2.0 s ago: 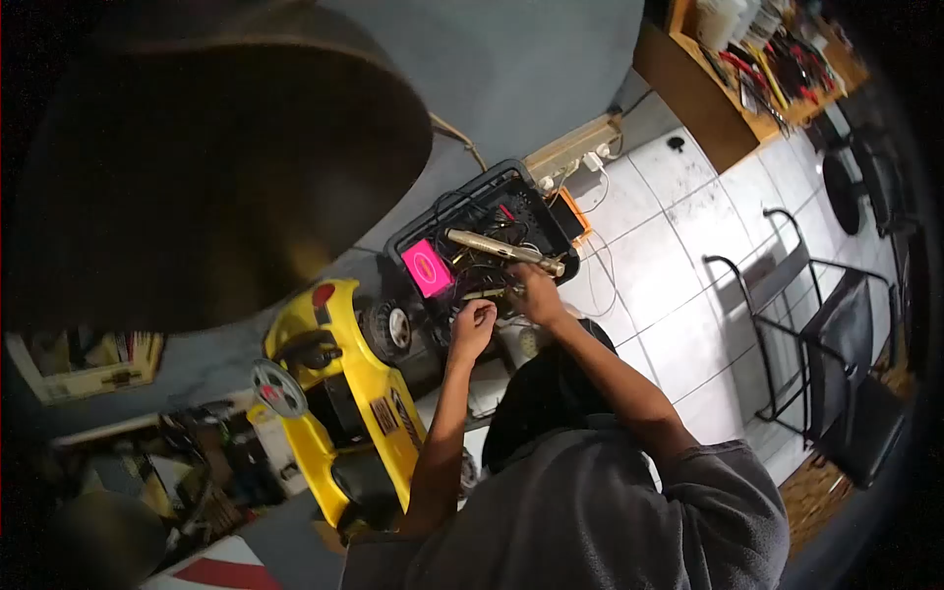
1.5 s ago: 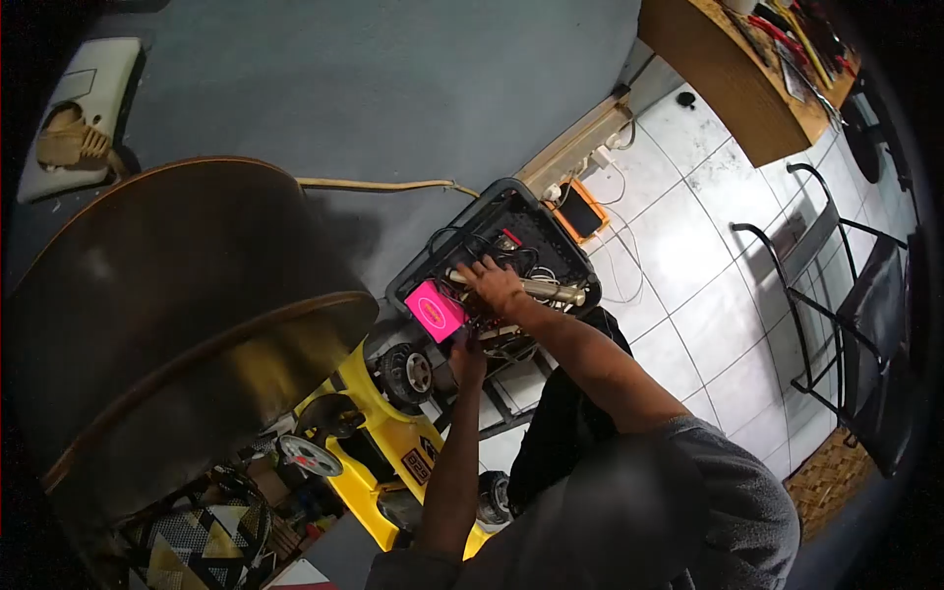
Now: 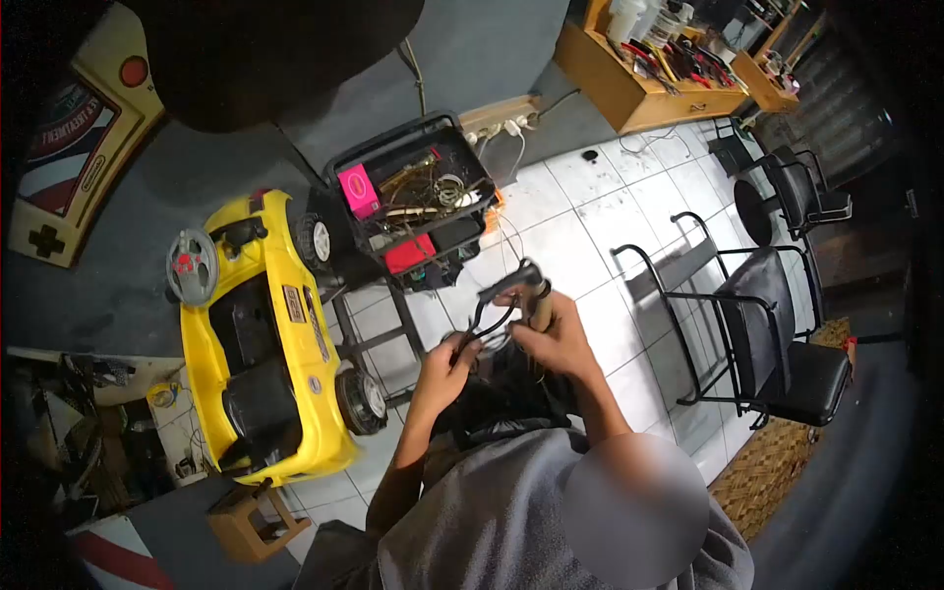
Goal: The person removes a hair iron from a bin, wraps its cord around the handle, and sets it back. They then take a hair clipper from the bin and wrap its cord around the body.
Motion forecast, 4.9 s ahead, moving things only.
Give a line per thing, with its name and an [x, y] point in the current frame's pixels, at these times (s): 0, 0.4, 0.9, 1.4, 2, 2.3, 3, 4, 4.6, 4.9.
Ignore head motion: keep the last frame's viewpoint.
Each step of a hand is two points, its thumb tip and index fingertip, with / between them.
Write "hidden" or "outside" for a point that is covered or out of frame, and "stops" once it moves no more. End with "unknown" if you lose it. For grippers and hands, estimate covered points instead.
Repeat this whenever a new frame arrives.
gold hair iron with black cord: [541, 313] [617, 351] [674, 413] [710, 431] [669, 461] [652, 448] [545, 460] [544, 507] [589, 520] [578, 503]
left hand: [477, 344]/[474, 345] [541, 371]/[537, 360] [600, 429]/[600, 417] [672, 463]/[676, 451] [654, 484]/[645, 433] [645, 480]/[635, 445] [563, 459]/[525, 416] [573, 524]/[573, 504] [621, 521]/[606, 511] [619, 516]/[607, 508]
right hand: [514, 327]/[506, 296] [617, 369]/[616, 346] [666, 422]/[657, 405] [685, 427]/[687, 407] [665, 465]/[670, 449] [674, 482]/[678, 447] [585, 514]/[592, 489] [653, 493]/[651, 484] [651, 471]/[653, 462] [623, 457]/[609, 458]

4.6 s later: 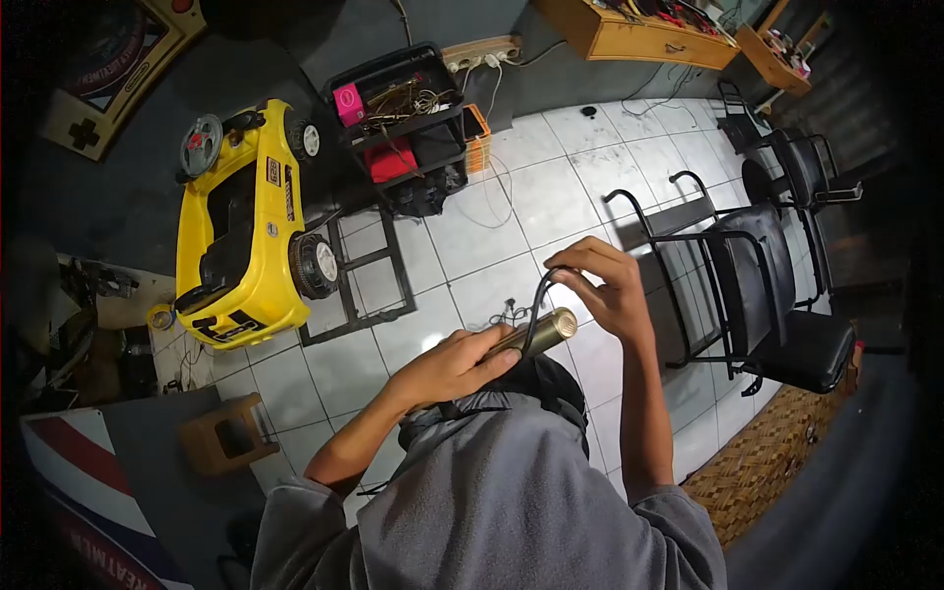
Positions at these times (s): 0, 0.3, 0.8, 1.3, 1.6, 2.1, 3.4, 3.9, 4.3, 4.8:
gold hair iron with black cord: [484, 355] [480, 345] [495, 364] [506, 328] [466, 296] [475, 322] [485, 353] [489, 360] [461, 302] [499, 352]
left hand: [518, 353]/[507, 350] [509, 334]/[506, 340] [528, 369]/[514, 363] [543, 332]/[526, 321] [496, 289]/[482, 291] [514, 314]/[495, 304] [535, 365]/[524, 346] [534, 377]/[518, 351] [506, 307]/[479, 291] [543, 363]/[526, 341]
right hand: [553, 278]/[552, 262] [538, 296]/[521, 294] [608, 296]/[608, 282] [549, 294]/[540, 296] [533, 317]/[529, 324] [565, 341]/[570, 341] [564, 320]/[570, 312] [535, 316]/[540, 333] [541, 344]/[536, 343] [578, 319]/[580, 308]

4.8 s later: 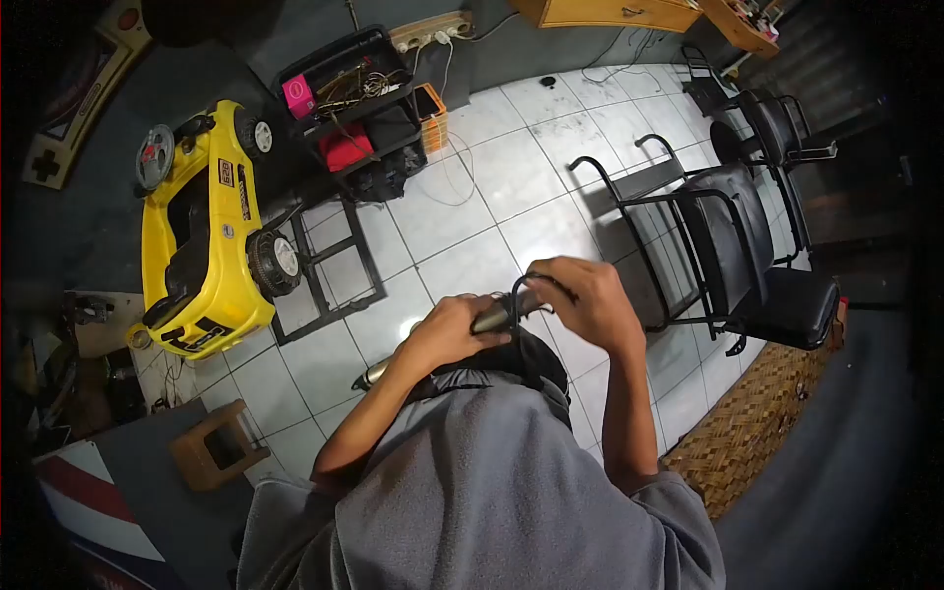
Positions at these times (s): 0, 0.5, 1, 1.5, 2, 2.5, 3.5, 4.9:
gold hair iron with black cord: [457, 330] [456, 334] [466, 349] [374, 294] [428, 371] [337, 312] [416, 351] [489, 331]
left hand: [507, 338]/[487, 317] [489, 351]/[478, 323] [493, 370]/[476, 334] [398, 289]/[378, 271] [452, 393]/[460, 356] [361, 308]/[345, 295] [420, 378]/[418, 344] [514, 347]/[506, 323]
right hand: [536, 288]/[536, 276] [522, 267]/[522, 255] [485, 267]/[485, 260] [501, 350]/[510, 359] [459, 279]/[466, 269] [435, 376]/[434, 360] [463, 327]/[473, 333] [522, 256]/[520, 254]

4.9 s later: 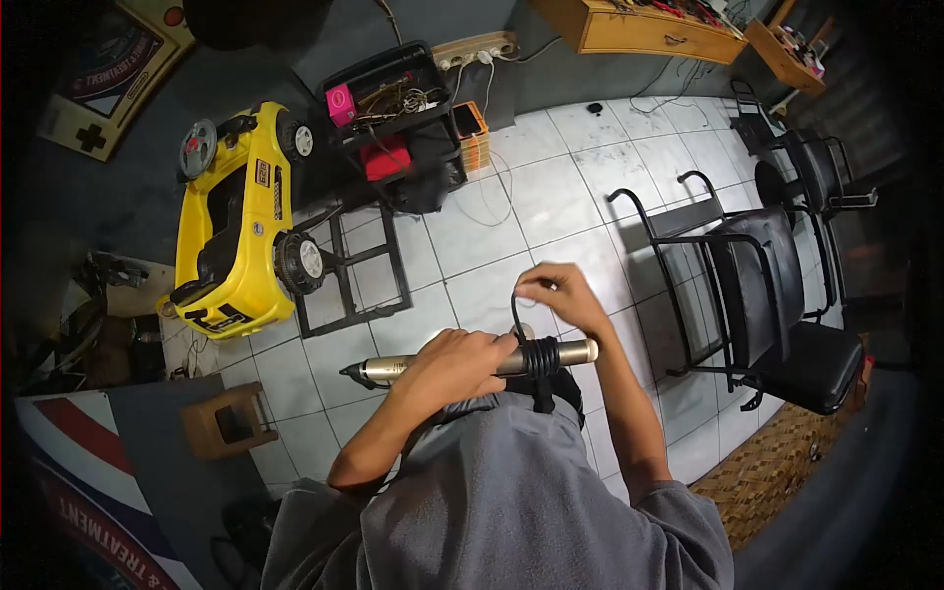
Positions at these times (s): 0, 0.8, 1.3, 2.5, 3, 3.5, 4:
gold hair iron with black cord: [475, 361] [455, 307] [470, 331] [320, 207] [381, 251] [411, 235] [365, 194]
left hand: [496, 381]/[490, 356] [471, 316]/[447, 295] [485, 354]/[481, 318] [330, 215]/[321, 189] [400, 278]/[412, 250] [392, 241]/[401, 202] [380, 201]/[366, 174]
right hand: [521, 291]/[520, 289] [561, 347]/[562, 337] [503, 249]/[510, 235] [405, 283]/[413, 290] [418, 181]/[425, 171] [449, 244]/[456, 243] [428, 269]/[435, 266]

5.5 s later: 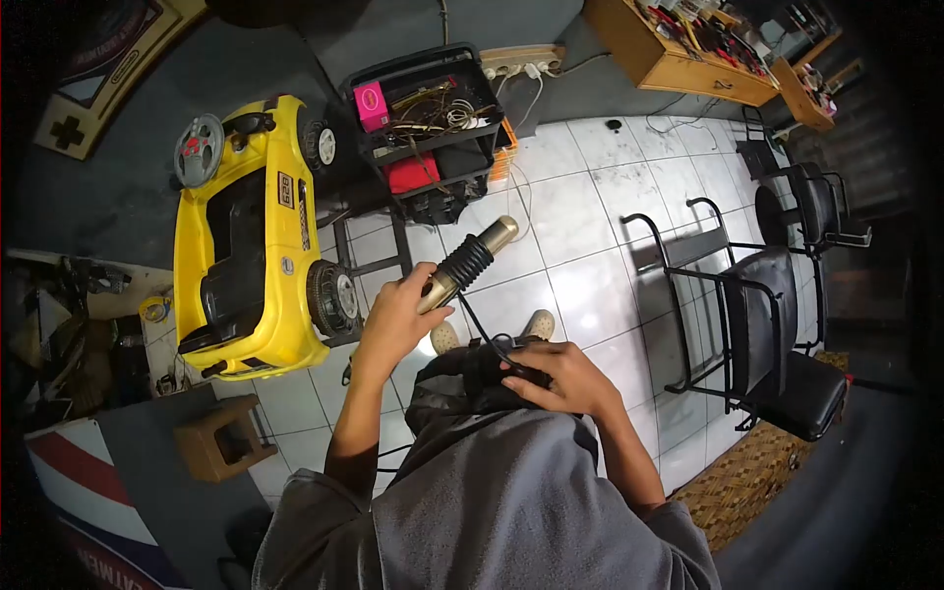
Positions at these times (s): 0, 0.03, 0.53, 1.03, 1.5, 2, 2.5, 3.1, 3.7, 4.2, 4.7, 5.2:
gold hair iron with black cord: [432, 295] [433, 297] [468, 335] [508, 329] [472, 285] [519, 361] [513, 322] [471, 303] [516, 371] [513, 316] [483, 288] [515, 362]
left hand: [450, 309]/[434, 271] [451, 308]/[437, 269] [481, 348]/[483, 317] [515, 356]/[516, 309] [493, 305]/[471, 264] [520, 386]/[526, 349] [523, 349]/[513, 298] [480, 316]/[468, 287] [526, 396]/[523, 370] [526, 340]/[518, 305] [490, 310]/[477, 276] [511, 382]/[513, 358]
right hand: [513, 382]/[511, 361] [515, 384]/[513, 363] [547, 310]/[550, 298] [530, 303]/[525, 294] [539, 380]/[545, 369] [574, 317]/[572, 303] [532, 341]/[529, 348] [547, 359]/[547, 344] [550, 314]/[558, 302] [535, 346]/[532, 353] [551, 367]/[553, 354] [547, 312]/[551, 299]

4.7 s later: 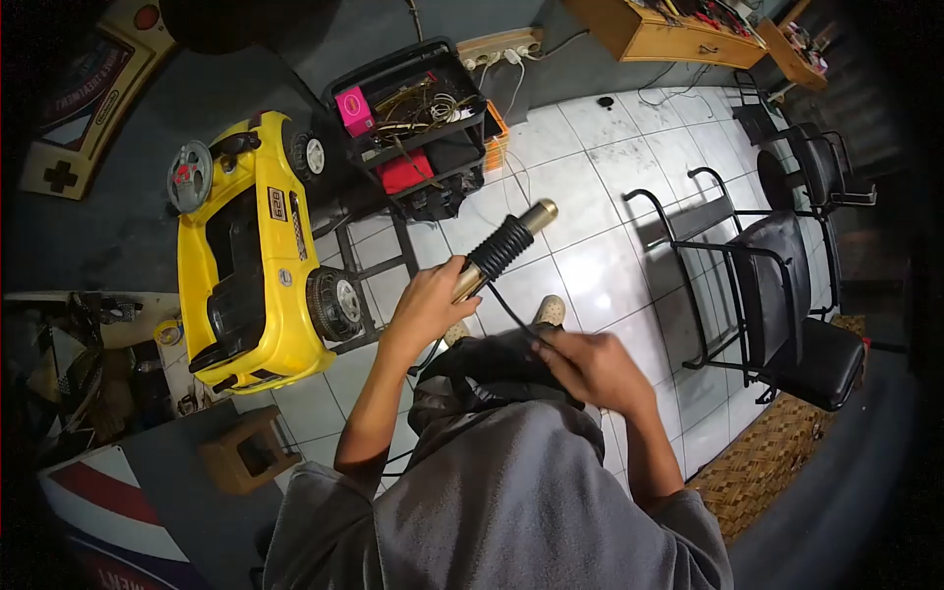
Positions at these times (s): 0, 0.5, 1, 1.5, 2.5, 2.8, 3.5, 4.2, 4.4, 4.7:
gold hair iron with black cord: [469, 280] [511, 353] [496, 304] [495, 336] [476, 307] [458, 305] [447, 222] [492, 139] [490, 132] [480, 128]
left hand: [481, 302]/[465, 269] [509, 373]/[509, 348] [491, 330]/[486, 294] [483, 354]/[488, 331] [481, 332]/[478, 293] [462, 334]/[460, 301] [432, 215]/[434, 208] [495, 155]/[477, 131] [491, 146]/[478, 122] [477, 143]/[470, 119]
right hand: [543, 356]/[545, 342] [538, 298]/[542, 285] [507, 337]/[510, 352] [532, 357]/[534, 342] [484, 330]/[481, 323] [461, 314]/[466, 328] [458, 236]/[450, 241] [496, 134]/[490, 155] [493, 127]/[485, 144] [479, 116]/[480, 135]

